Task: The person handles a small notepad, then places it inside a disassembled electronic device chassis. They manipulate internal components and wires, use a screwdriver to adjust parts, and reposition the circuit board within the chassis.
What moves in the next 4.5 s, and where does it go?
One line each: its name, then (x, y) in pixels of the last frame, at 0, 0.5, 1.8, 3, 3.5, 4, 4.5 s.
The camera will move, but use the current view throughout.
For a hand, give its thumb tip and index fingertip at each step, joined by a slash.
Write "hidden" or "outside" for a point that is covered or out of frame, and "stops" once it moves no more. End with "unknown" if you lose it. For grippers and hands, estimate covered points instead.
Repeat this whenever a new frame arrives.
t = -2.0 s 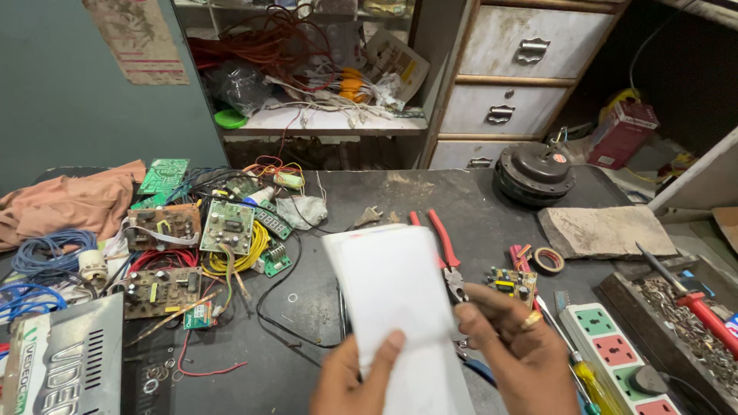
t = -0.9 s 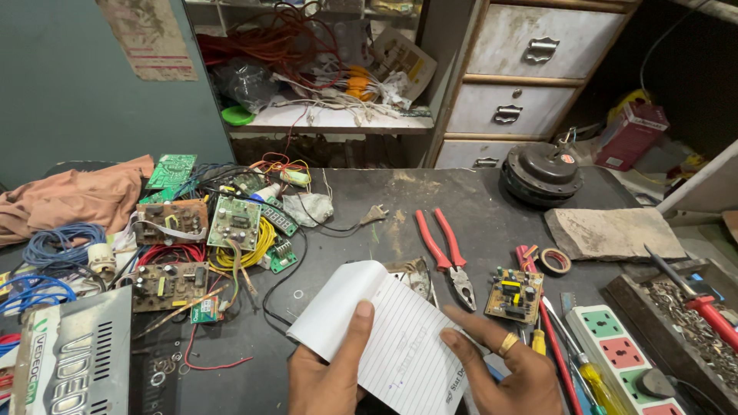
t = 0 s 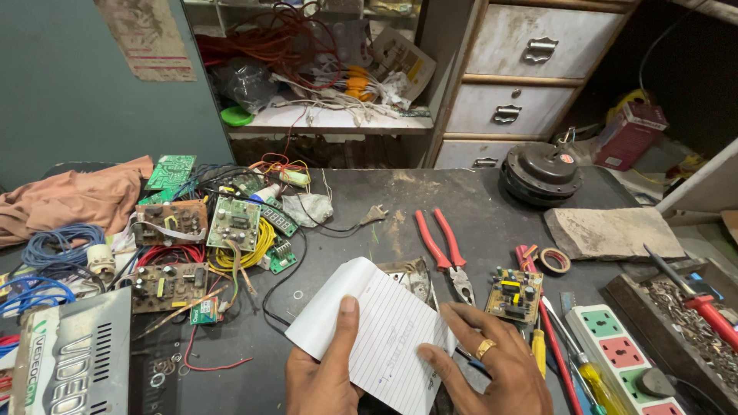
small white lined notepad: (378, 332) (378, 330) (434, 333) (424, 356) (420, 358) (410, 358) (406, 346)
sheet of lined paper: hidden hidden hidden hidden hidden (423, 346) (435, 368)
left hand: (348, 298)/(351, 293) (348, 300)/(353, 293) (391, 324)/(363, 286) (372, 310)/(374, 321) (366, 309)/(371, 321) (353, 308)/(365, 318) (347, 307)/(359, 315)
right hand: (429, 355)/(443, 309) (438, 352)/(442, 318) (468, 325)/(467, 302) (445, 321)/(437, 333) (447, 321)/(439, 324) (443, 343)/(441, 322) (443, 366)/(433, 348)

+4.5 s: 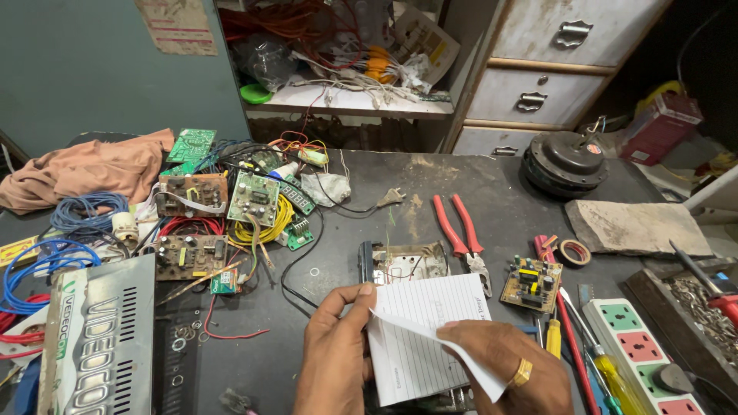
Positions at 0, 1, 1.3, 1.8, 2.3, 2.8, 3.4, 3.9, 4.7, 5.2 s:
small white lined notepad: (424, 329) (319, 269) (437, 346) outside hidden hidden hidden hidden hidden hidden
sheet of lined paper: (455, 352) (425, 346) (431, 344) (442, 341) (440, 339) (433, 328) (444, 329) (435, 344) (458, 291) (453, 325)
left hand: (368, 286)/(378, 296) (228, 274)/(246, 265) (370, 278)/(381, 279) (391, 291)/(369, 276) (396, 313)/(374, 282) (421, 344)/(382, 295) (406, 322)/(391, 291) (394, 317)/(400, 294) (455, 361)/(399, 288) (428, 317)/(434, 299)
right hand: (463, 350)/(454, 332) (464, 323)/(483, 299) (473, 317)/(471, 316) outside unknown

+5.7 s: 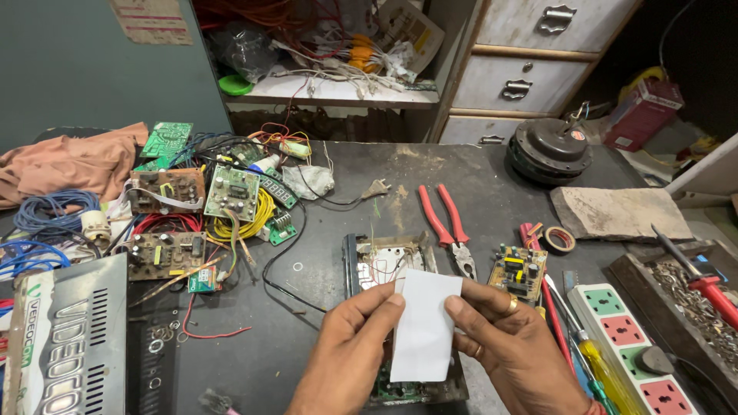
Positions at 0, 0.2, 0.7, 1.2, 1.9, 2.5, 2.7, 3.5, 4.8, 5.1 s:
sheet of lined paper: (424, 326) (422, 329) (420, 346) (419, 363) (386, 354) (481, 263) (488, 265) (517, 278) (423, 375) (424, 368)
green circuit board with metal connectors: (400, 388) (400, 388) hidden hidden hidden (406, 363) (408, 362) (403, 334) (364, 303) (365, 304)
left hand: (399, 300)/(420, 290) (402, 302)/(421, 295) (411, 317)/(417, 284) (422, 320)/(422, 307) (401, 303)/(393, 281) (408, 412)/(401, 318) (416, 404)/(402, 318) (397, 352)/(392, 337) (350, 293)/(384, 297) (350, 294)/(390, 299)
right hand: (462, 308)/(451, 289) (457, 312)/(447, 292) (451, 314)/(443, 299) (438, 328)/(434, 309) (417, 382)/(407, 357) (519, 299)/(511, 285) (524, 293)/(509, 277) (552, 292)/(536, 290) outside/(453, 404) outside/(452, 396)

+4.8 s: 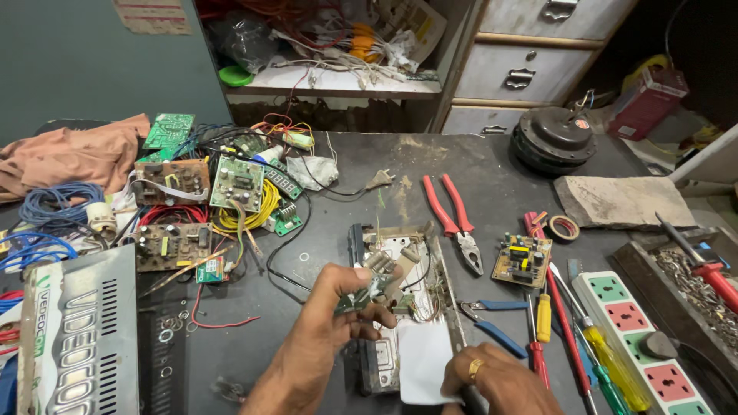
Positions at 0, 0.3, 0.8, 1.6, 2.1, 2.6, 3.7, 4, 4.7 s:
sheet of lined paper: (427, 361) (428, 354) (426, 356) (429, 352) (424, 349) (446, 321) (425, 344) (426, 364) (426, 329)
green circuit board with metal connectors: (369, 288) (370, 289) (375, 290) (383, 292) (394, 295) (388, 297) (393, 296) (390, 318) (402, 345)
left hand: (355, 279)/(389, 283) (356, 280)/(394, 285) (359, 282)/(386, 289) (367, 285)/(392, 297) (391, 301)/(397, 324) (392, 316)/(400, 319) (390, 317)/(397, 323) (404, 328)/(371, 297) (433, 377)/(389, 307)
right hand: (454, 405)/(457, 387) (447, 403)/(456, 380) (446, 398)/(452, 370) (438, 391)/(445, 358) (450, 393)/(444, 353) (465, 359)/(485, 349) (435, 385)/(454, 370) (447, 363)/(437, 316) (459, 373)/(433, 327)

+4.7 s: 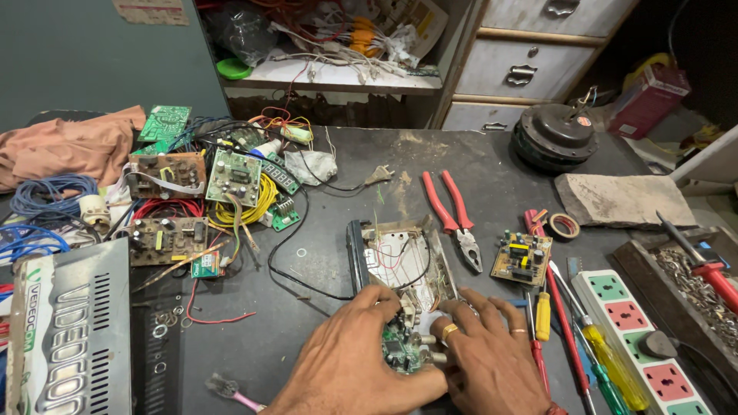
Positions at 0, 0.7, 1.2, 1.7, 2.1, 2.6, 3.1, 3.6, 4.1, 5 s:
sheet of lined paper: (430, 327) (445, 373) (442, 365) (442, 365) (442, 365) (434, 329) (428, 331) hidden hidden hidden
green circuit board with metal connectors: (404, 344) (401, 344) (399, 344) (400, 344) (406, 348) (401, 353) (401, 350) (403, 356) (441, 371) (432, 334)
left hand: (435, 377)/(391, 305) (430, 372)/(400, 308) (428, 370)/(395, 307) (426, 371)/(396, 307) (429, 380)/(394, 314) (430, 383)/(392, 312) (426, 381)/(393, 315) (426, 395)/(393, 311) (464, 414)/(448, 314) (445, 368)/(425, 288)
right hand: (460, 372)/(435, 325) (437, 334)/(430, 316) (429, 328)/(421, 272) (439, 317)/(423, 272) (435, 305)/(428, 267) (450, 390)/(447, 367) (433, 378)/(424, 340) (438, 384)/(434, 337) (467, 312)/(467, 311) (465, 330)/(462, 312)

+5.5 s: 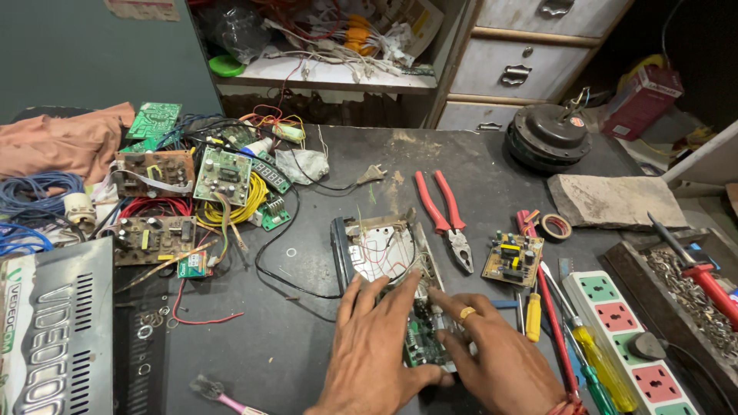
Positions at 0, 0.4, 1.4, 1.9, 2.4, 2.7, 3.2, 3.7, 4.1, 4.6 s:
left hand: (437, 378)/(411, 264) (416, 377)/(401, 290) (363, 307)/(382, 262) (410, 364)/(403, 304) (430, 365)/(405, 298) (434, 365)/(403, 298) (436, 364)/(400, 299) (441, 362)/(400, 296) (440, 365)/(402, 298) (444, 368)/(407, 298)
right hand: (437, 340)/(431, 287) (428, 339)/(428, 281) (423, 338)/(435, 288) (431, 339)/(445, 269) (455, 340)/(445, 302) (458, 330)/(445, 313) (456, 333)/(445, 314) (458, 327)/(444, 313) stops

